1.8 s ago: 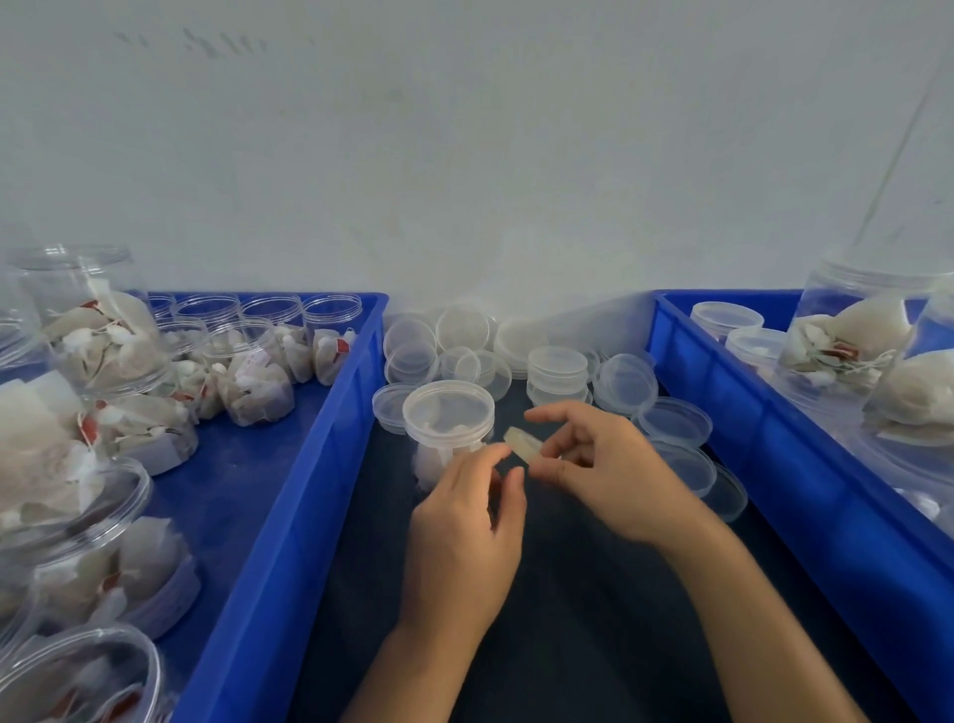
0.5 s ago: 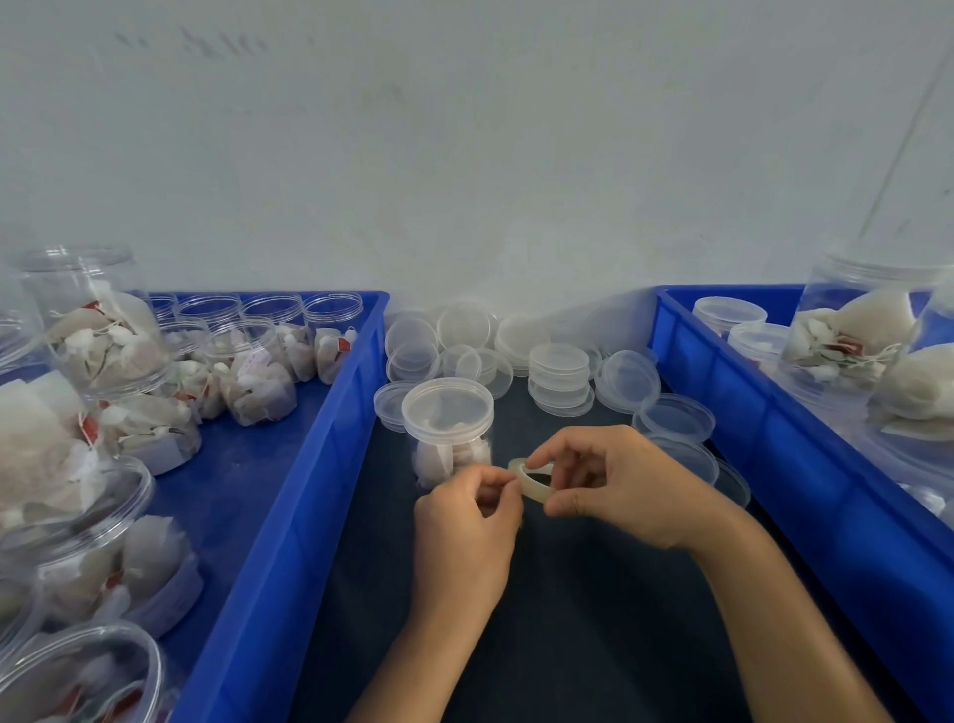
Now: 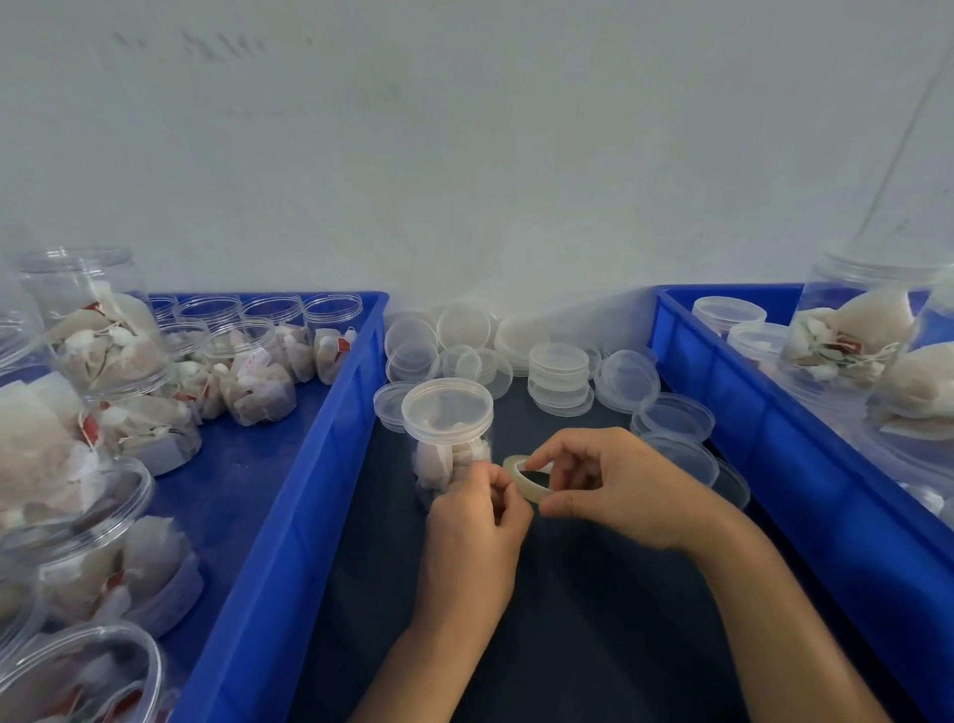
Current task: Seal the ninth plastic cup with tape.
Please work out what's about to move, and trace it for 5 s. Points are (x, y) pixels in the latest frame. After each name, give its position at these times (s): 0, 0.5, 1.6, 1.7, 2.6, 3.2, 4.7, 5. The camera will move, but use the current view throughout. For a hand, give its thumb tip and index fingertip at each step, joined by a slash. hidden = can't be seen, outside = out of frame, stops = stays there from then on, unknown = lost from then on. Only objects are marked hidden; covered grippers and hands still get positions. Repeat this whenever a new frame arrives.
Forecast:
clear lidded cup of tea bags: (449, 432) (449, 432) (449, 432) (449, 439) (471, 451) (467, 454) (465, 490) (470, 495)
roll of clear tape: (534, 477) (540, 467) (543, 462) (540, 461) (551, 459) (544, 454) hidden hidden
left hand: (518, 485)/(516, 492) (512, 483)/(512, 487) (452, 454)/(414, 416) (479, 456)/(435, 403) (510, 450)/(470, 382) (502, 437)/(463, 386) (465, 435)/(459, 416) (461, 438)/(458, 414)
right hand: (537, 508)/(526, 471) (527, 491)/(509, 500) (515, 449)/(515, 450) (513, 448)/(513, 450) (522, 440)/(522, 444) (514, 439)/(514, 440) (527, 435)/(502, 414) (526, 435)/(495, 407)

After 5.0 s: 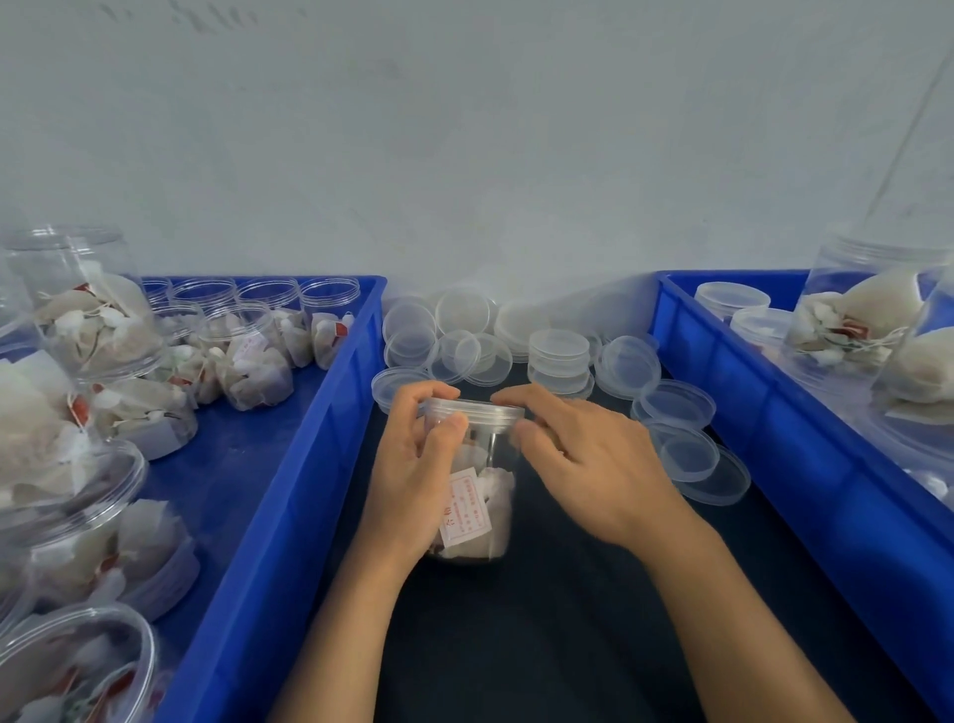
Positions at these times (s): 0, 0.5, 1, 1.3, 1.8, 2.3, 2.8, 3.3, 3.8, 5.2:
clear lidded cup of tea bags: (470, 479) (472, 486) (473, 473) (470, 474) (464, 482) (464, 450) (459, 448) (470, 463) (462, 480) (460, 495)
left hand: (460, 422)/(457, 397) (452, 420)/(453, 383) (489, 415)/(469, 369) (468, 404)/(466, 404) (460, 408)/(452, 393) (492, 416)/(443, 389) (481, 418)/(429, 372) (466, 414)/(455, 393) (481, 428)/(462, 413) (433, 402)/(484, 429)
right hand: (526, 418)/(495, 391) (518, 432)/(493, 403) (501, 420)/(490, 393) (525, 420)/(499, 396) (518, 424)/(501, 404) (516, 409)/(500, 400) (521, 418)/(498, 395) (522, 411)/(509, 403) (500, 419)/(486, 411) (515, 423)/(483, 405)

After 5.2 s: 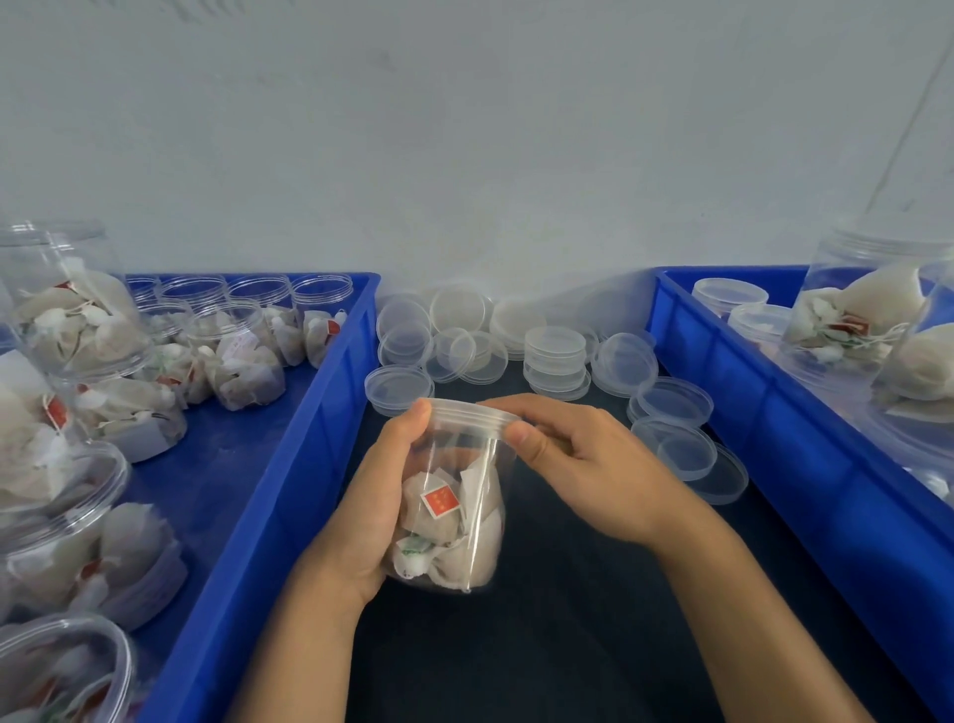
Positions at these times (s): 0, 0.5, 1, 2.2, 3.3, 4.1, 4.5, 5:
clear lidded cup of tea bags: (453, 496) (459, 484) (451, 495) (463, 498) (462, 499) (465, 473) (446, 500) (450, 504)
left hand: (425, 401)/(478, 429) (495, 416)/(453, 393) (458, 398)/(466, 413) (442, 399)/(427, 404) (454, 411)/(465, 401) (497, 437)/(436, 375) (468, 440)/(445, 406) (454, 446)/(451, 409)
right hand: (509, 423)/(476, 404) (500, 421)/(481, 390) (532, 418)/(502, 401) (507, 414)/(489, 403) (524, 424)/(496, 418) (495, 434)/(476, 393) (524, 441)/(487, 401) (500, 435)/(495, 410)

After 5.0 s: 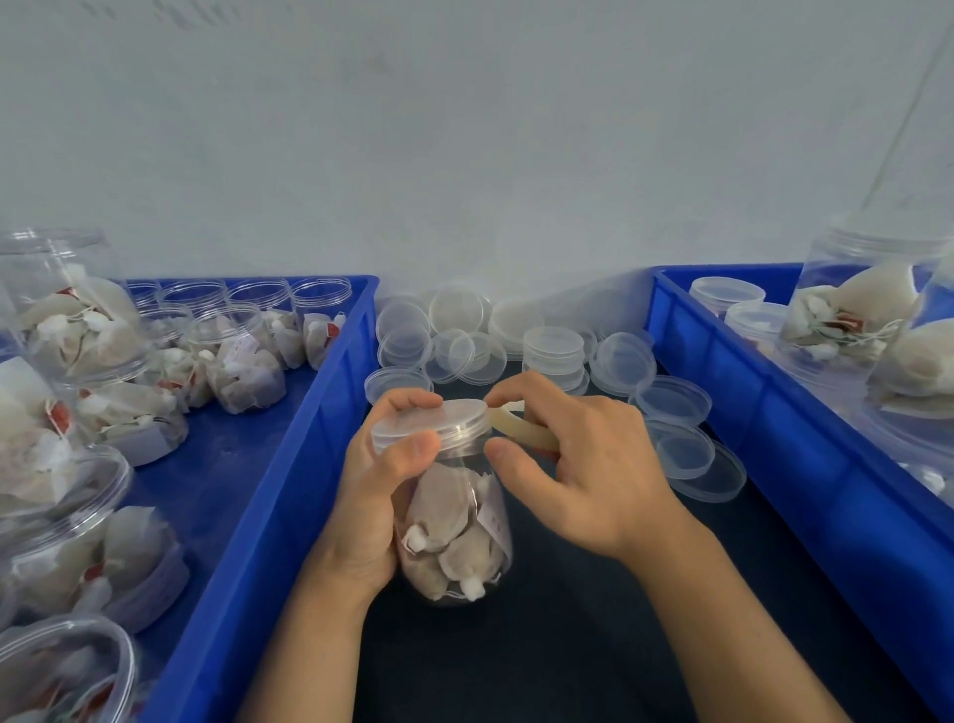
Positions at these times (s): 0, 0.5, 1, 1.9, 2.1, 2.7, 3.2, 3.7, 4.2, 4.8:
clear lidded cup of tea bags: (447, 504) (445, 522) (462, 492) (449, 512) (449, 516) (460, 521) (468, 503) (461, 500) (455, 504) (452, 508)
left hand: (450, 447)/(449, 410) (450, 450)/(462, 422) (478, 430)/(450, 392) (454, 438)/(453, 416) (456, 439)/(458, 418) (476, 439)/(457, 420) (501, 429)/(475, 414) (494, 423)/(464, 410) (493, 438)/(465, 414) (485, 436)/(461, 420)
right hand: (496, 436)/(492, 410) (500, 442)/(488, 425) (501, 428)/(481, 399) (519, 438)/(486, 425) (509, 445)/(487, 433) (507, 438)/(502, 446) (515, 435)/(520, 429) (513, 432)/(521, 445) (508, 439)/(527, 457) (499, 438)/(518, 459)

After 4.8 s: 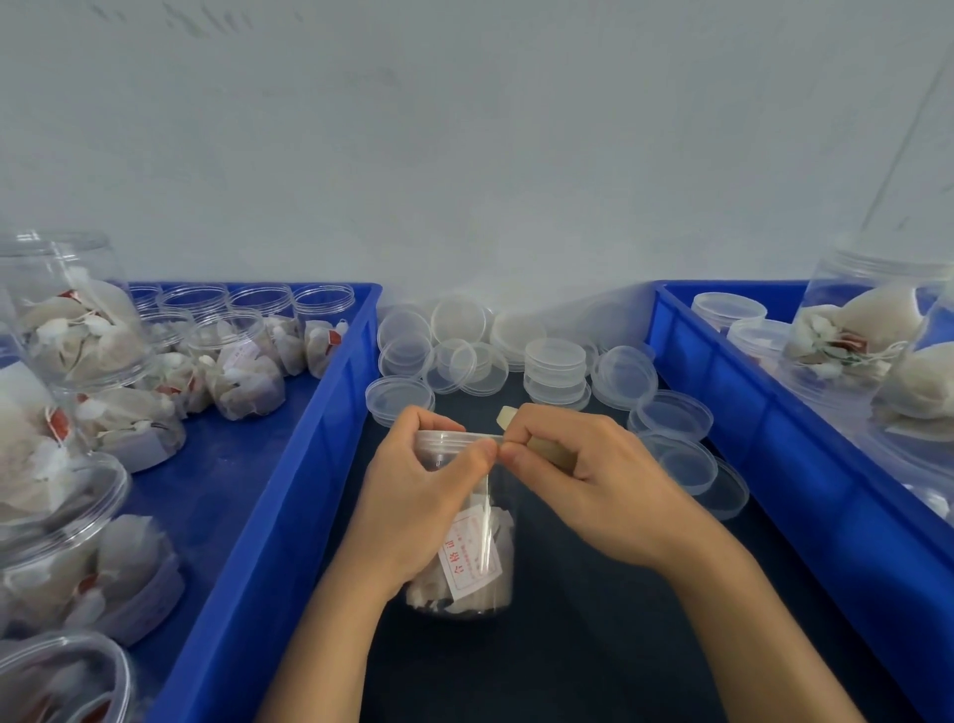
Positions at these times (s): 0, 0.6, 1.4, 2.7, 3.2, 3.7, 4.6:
clear lidded cup of tea bags: (459, 525) (472, 525) (471, 533) (462, 460) stops
roll of clear tape: (541, 441) (570, 450) (548, 436) (604, 502) (639, 527) (651, 542) (609, 520)
left hand: (491, 451)/(465, 433) (510, 452)/(471, 433) (525, 470)/(475, 441) (561, 484)/(539, 478) (622, 515)/(591, 510) (593, 511)/(606, 528) (565, 502)/(578, 510)
right hand: (506, 453)/(523, 474) (524, 447)/(554, 478) (529, 458)/(575, 489) (602, 453)/(542, 495) (647, 464)/(562, 459) (642, 469)/(567, 453) (599, 511)/(568, 470)

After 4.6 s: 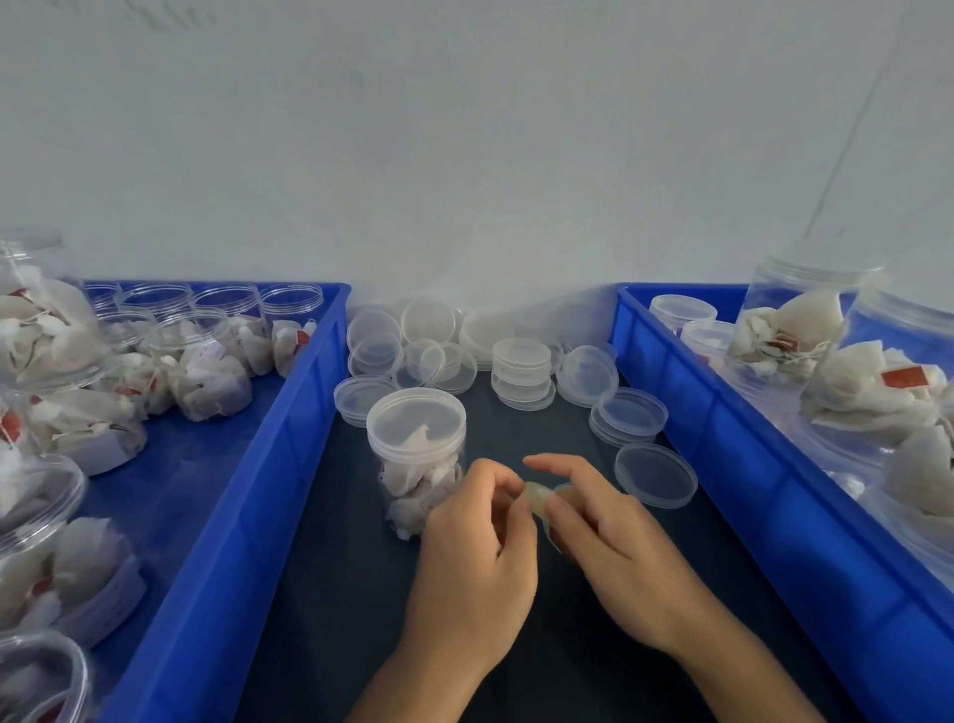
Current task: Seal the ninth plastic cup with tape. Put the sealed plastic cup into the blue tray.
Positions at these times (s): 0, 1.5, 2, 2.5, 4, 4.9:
clear lidded cup of tea bags: (419, 461) (481, 431) (850, 477) outside outside outside
roll of clear tape: (549, 507) (590, 534) stops
clear lidded cup of tea bags: (923, 470) (923, 470) (923, 470) (923, 470) outside outside
left hand: (522, 494)/(533, 501) (489, 448)/(452, 375) unknown
right hand: (553, 502)/(526, 464) (462, 463)/(472, 370) unknown

